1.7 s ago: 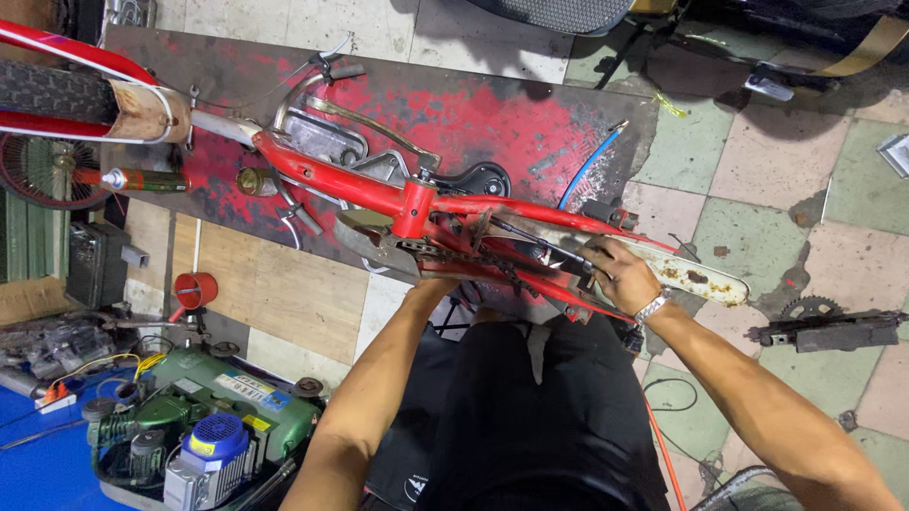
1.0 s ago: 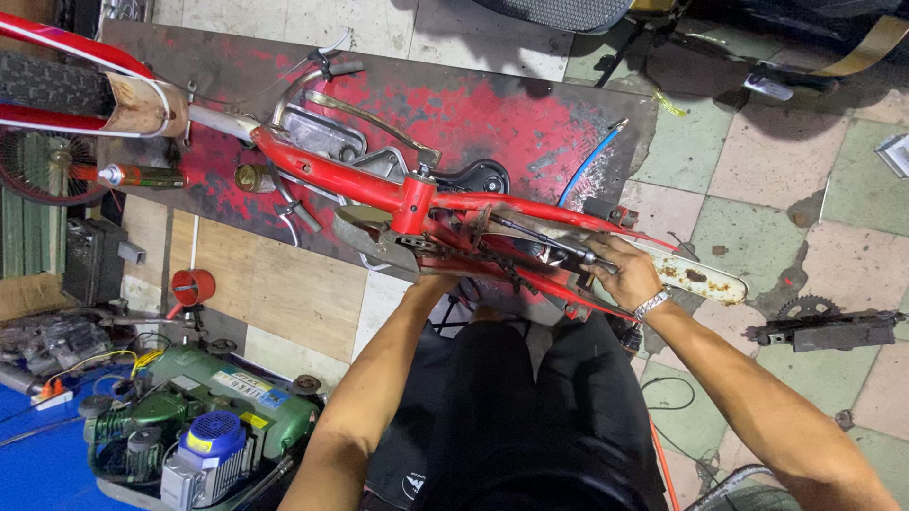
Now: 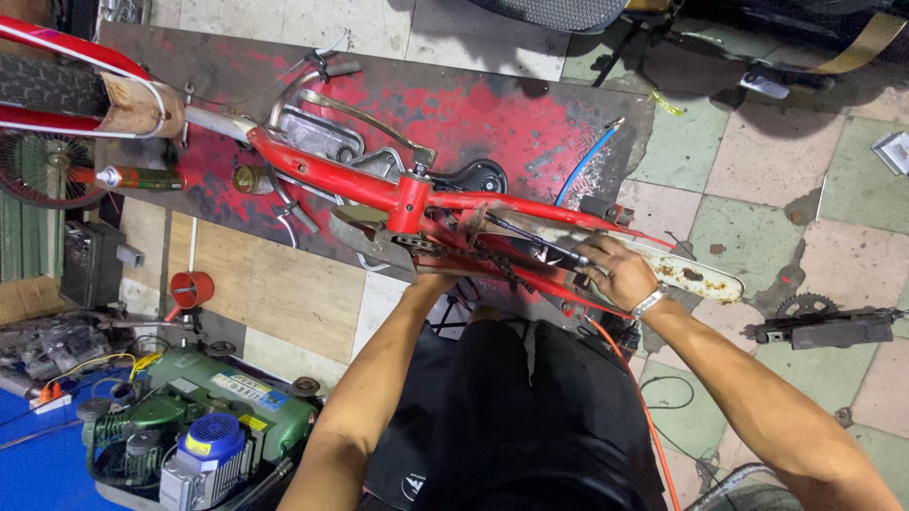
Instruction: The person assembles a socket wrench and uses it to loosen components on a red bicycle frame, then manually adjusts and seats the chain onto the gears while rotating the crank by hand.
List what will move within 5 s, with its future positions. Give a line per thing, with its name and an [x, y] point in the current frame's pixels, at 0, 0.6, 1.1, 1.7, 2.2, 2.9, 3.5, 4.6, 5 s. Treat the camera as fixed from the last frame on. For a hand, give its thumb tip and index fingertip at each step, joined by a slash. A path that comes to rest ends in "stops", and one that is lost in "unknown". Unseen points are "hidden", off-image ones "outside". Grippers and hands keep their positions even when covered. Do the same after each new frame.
ratchet socket wrench with long extension: [562, 251] [562, 253] [571, 242] [576, 242] [577, 249] stops
left hand: [478, 247]/[467, 210] [479, 250]/[467, 211] [478, 248]/[470, 215] [483, 257]/[480, 229] [493, 264]/[498, 236] [494, 259]/[499, 232] [486, 253]/[481, 226] [469, 236]/[457, 213] [471, 234]/[459, 212]
right hand: [587, 267]/[582, 243] [592, 270]/[576, 248] [584, 248]/[588, 260] [589, 249]/[589, 253] [585, 253]/[589, 256] [586, 249]/[585, 254] [582, 252]/[585, 255] [590, 252]/[591, 256] [590, 250]/[591, 255]

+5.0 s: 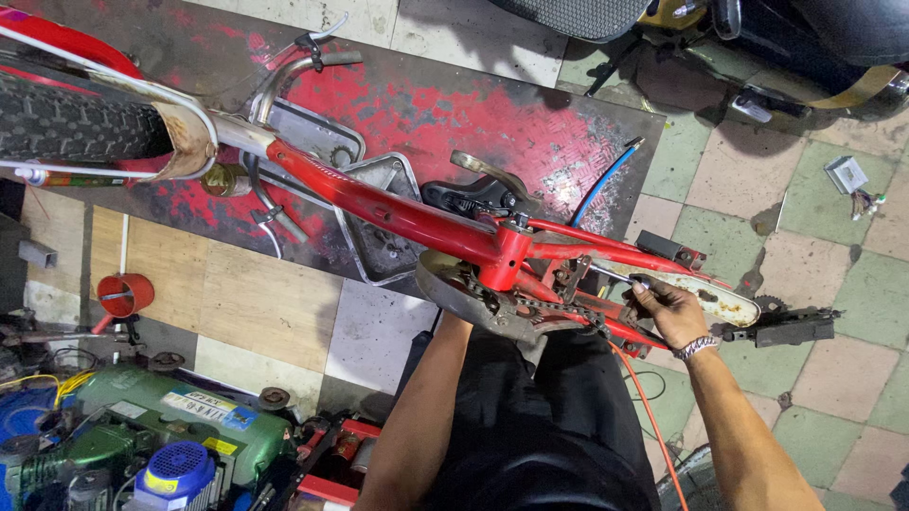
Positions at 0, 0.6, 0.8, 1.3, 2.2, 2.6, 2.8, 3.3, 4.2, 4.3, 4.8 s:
left hand: [504, 262]/[491, 237] [502, 277]/[489, 253] [497, 265]/[485, 242] [507, 281]/[495, 258] [507, 293]/[494, 270] [501, 269]/[490, 246] [502, 276]/[491, 253] [501, 275]/[489, 253] [506, 294]/[491, 275] [502, 287]/[488, 269] [497, 281]/[491, 265]

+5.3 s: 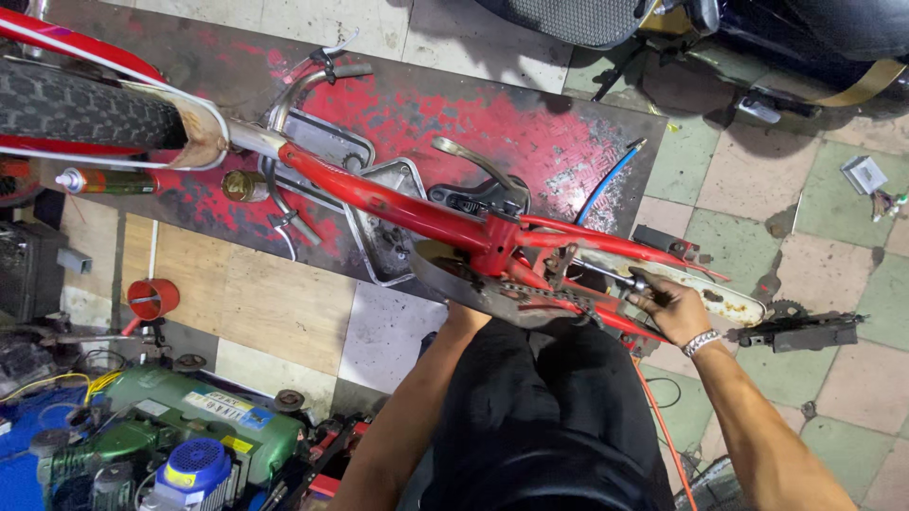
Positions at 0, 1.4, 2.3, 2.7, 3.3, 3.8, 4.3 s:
ratchet socket wrench with long extension: [622, 278] [615, 260] [613, 267] [610, 267] [611, 261] [617, 272] [620, 275]
left hand: [505, 287]/[500, 274] [494, 280]/[488, 270] [501, 274]/[493, 257] [503, 275]/[494, 262] [498, 265]/[489, 234] [522, 268]/[526, 239] [488, 254]/[476, 228]
right hand: [630, 297]/[632, 269] [629, 269]/[625, 275] [633, 284]/[631, 259] [635, 288]/[629, 266] [621, 276]/[622, 260] [624, 288]/[626, 272] [624, 289]/[626, 275]

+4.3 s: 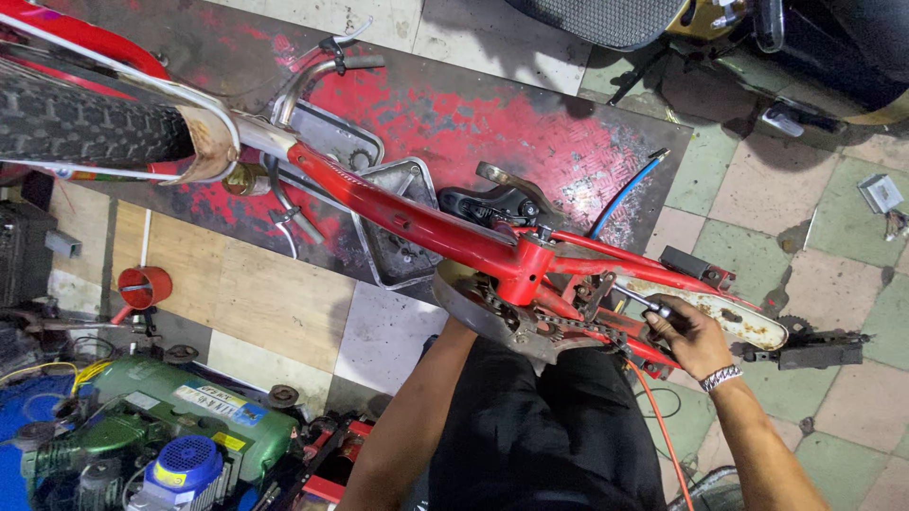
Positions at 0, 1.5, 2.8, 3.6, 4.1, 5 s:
left hand: [511, 274]/[501, 247] [538, 296]/[536, 270] [524, 289]/[512, 270] [517, 299]/[506, 281] [524, 298]/[514, 280] [538, 305]/[536, 282]

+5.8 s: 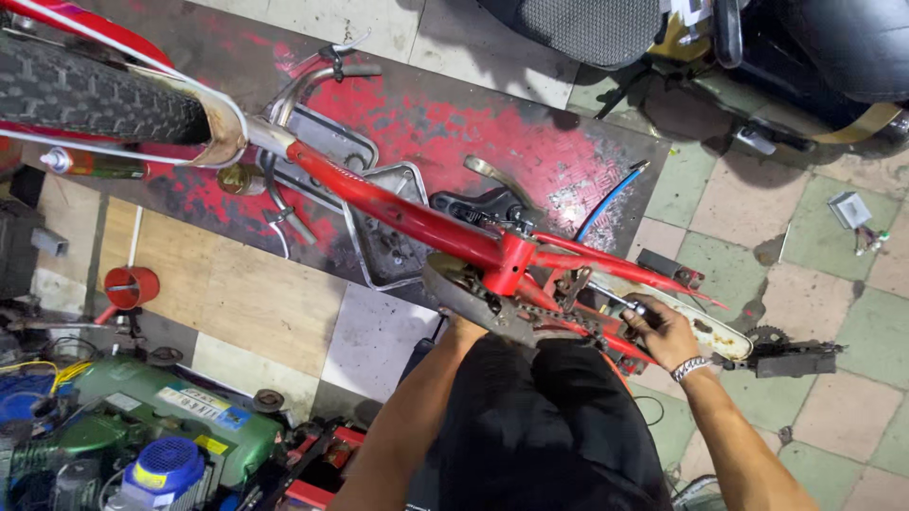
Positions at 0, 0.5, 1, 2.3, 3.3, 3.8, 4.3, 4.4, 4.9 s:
ratchet socket wrench with long extension: [622, 301] [620, 306] [623, 302] [626, 301] [622, 294] [704, 326] [633, 307] [627, 300] [618, 299]
metal offset ring spanner: hidden hidden hidden hidden hidden [453, 308] [521, 387] [521, 383] [532, 375]
left hand: [506, 298]/[500, 281] [507, 292]/[504, 270] [520, 299]/[522, 276] [525, 297]/[526, 276] [513, 281]/[511, 272] [461, 308]/[454, 320] [520, 403]/[508, 383] [523, 397]/[513, 377] [536, 389]/[521, 373]
right hand: [626, 317]/[628, 302] [625, 320]/[627, 304] [624, 318]/[626, 303] [630, 313]/[631, 299] [628, 307]/[631, 294] [727, 349]/[735, 327] [663, 310]/[649, 313] [653, 303]/[640, 310] [645, 298]/[634, 309]

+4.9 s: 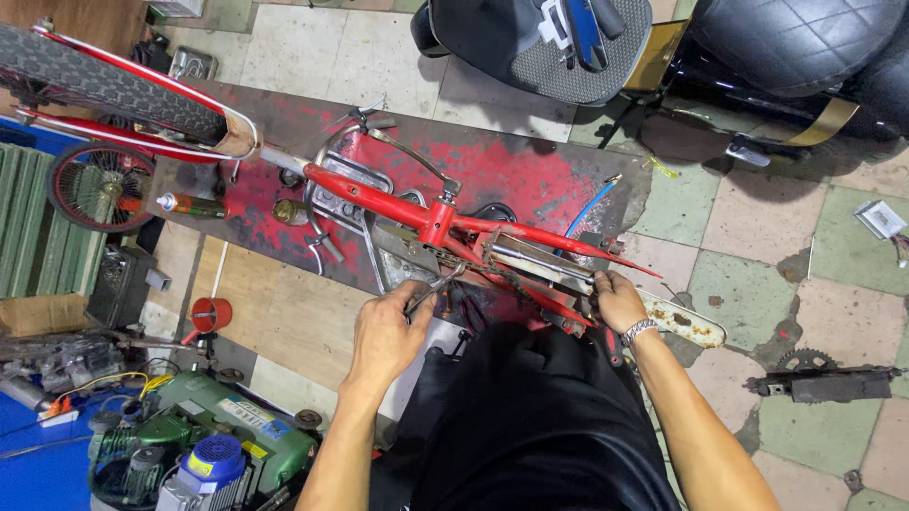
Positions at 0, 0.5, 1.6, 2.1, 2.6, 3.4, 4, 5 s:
metal offset ring spanner: [433, 288] [440, 258] [488, 264] [487, 266] [499, 252] [498, 234] [474, 209] [473, 224]
left hand: [433, 297]/[427, 289] [452, 255]/[449, 246] [484, 295]/[483, 281] [481, 301]/[482, 289] [510, 256]/[507, 233] [497, 272]/[499, 254] [485, 218]/[469, 213] [471, 237]/[464, 222]

